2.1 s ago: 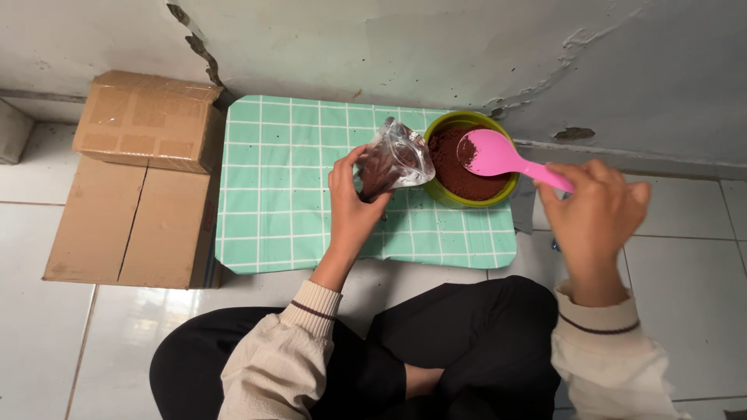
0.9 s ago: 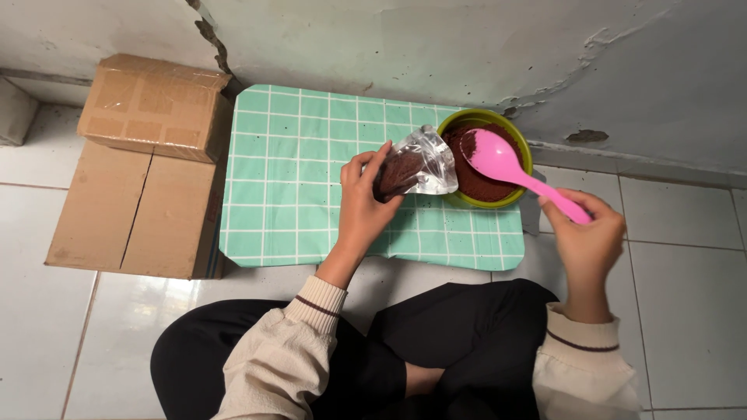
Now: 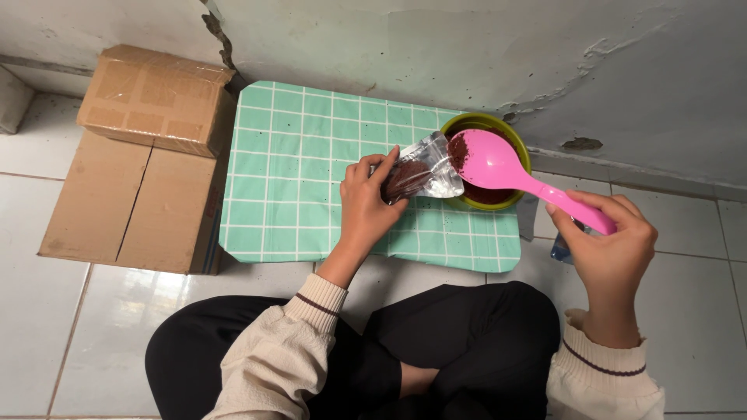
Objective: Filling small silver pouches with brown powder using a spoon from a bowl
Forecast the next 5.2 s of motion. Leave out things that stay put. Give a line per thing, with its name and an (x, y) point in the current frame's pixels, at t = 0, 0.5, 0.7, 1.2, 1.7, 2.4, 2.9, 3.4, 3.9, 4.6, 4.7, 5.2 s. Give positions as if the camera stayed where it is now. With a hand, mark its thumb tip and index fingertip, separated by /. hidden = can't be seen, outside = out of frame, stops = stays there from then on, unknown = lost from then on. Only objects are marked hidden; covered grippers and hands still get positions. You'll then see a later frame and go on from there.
pink plastic spoon: (521, 178) (509, 176) (509, 177) (550, 173) (499, 177) (505, 180) stops
silver pouch of brown powder: (421, 173) (419, 168) (420, 168) (414, 162) (408, 163) (413, 171) (402, 194) (402, 194) (403, 199) (411, 208) (409, 204) (410, 217)
left hand: (401, 200)/(397, 148) (402, 197)/(396, 145) (403, 196)/(397, 144) (406, 193)/(391, 140) (408, 190)/(383, 140) (433, 224)/(380, 141) (372, 166)/(379, 189) (382, 165)/(385, 168) (385, 169)/(388, 176) (414, 185)/(408, 186) (413, 183)/(406, 180) (416, 195)/(409, 192)
right hand: (553, 206)/(569, 191) (549, 200)/(552, 198) (555, 200)/(550, 203) (583, 210)/(607, 197) (522, 208)/(534, 195) (451, 180)/(438, 194) (435, 173)/(422, 183) (433, 174)/(425, 173) (426, 178)/(426, 177) (423, 187)/(432, 184) (423, 186)/(431, 183) (414, 195)/(423, 196)

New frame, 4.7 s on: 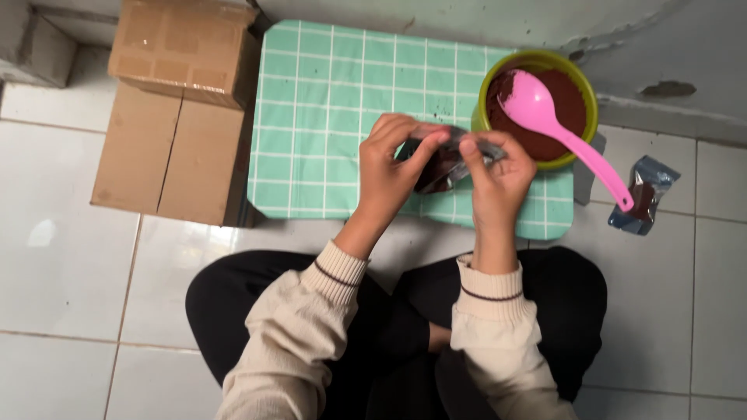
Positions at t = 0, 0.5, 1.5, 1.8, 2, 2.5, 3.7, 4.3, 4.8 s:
silver pouch of brown powder: (444, 160) (443, 174) (437, 169) (440, 168) (436, 165) (427, 170) (667, 265) (676, 207) (648, 202)
left hand: (448, 134)/(441, 131) (451, 148)/(444, 144) (437, 151)/(435, 141) (434, 143)/(424, 147) (437, 144)/(429, 135) (437, 144)/(432, 140) (680, 285)/(662, 276) (659, 230)/(667, 188) (635, 237)/(653, 211)
right hand: (461, 139)/(472, 135) (450, 149)/(461, 150) (473, 151)/(483, 149) (474, 149)/(482, 151) (453, 157)/(468, 139) (448, 148)/(454, 149) (676, 294)/(658, 293) (685, 221)/(679, 221) (656, 213)/(659, 211)

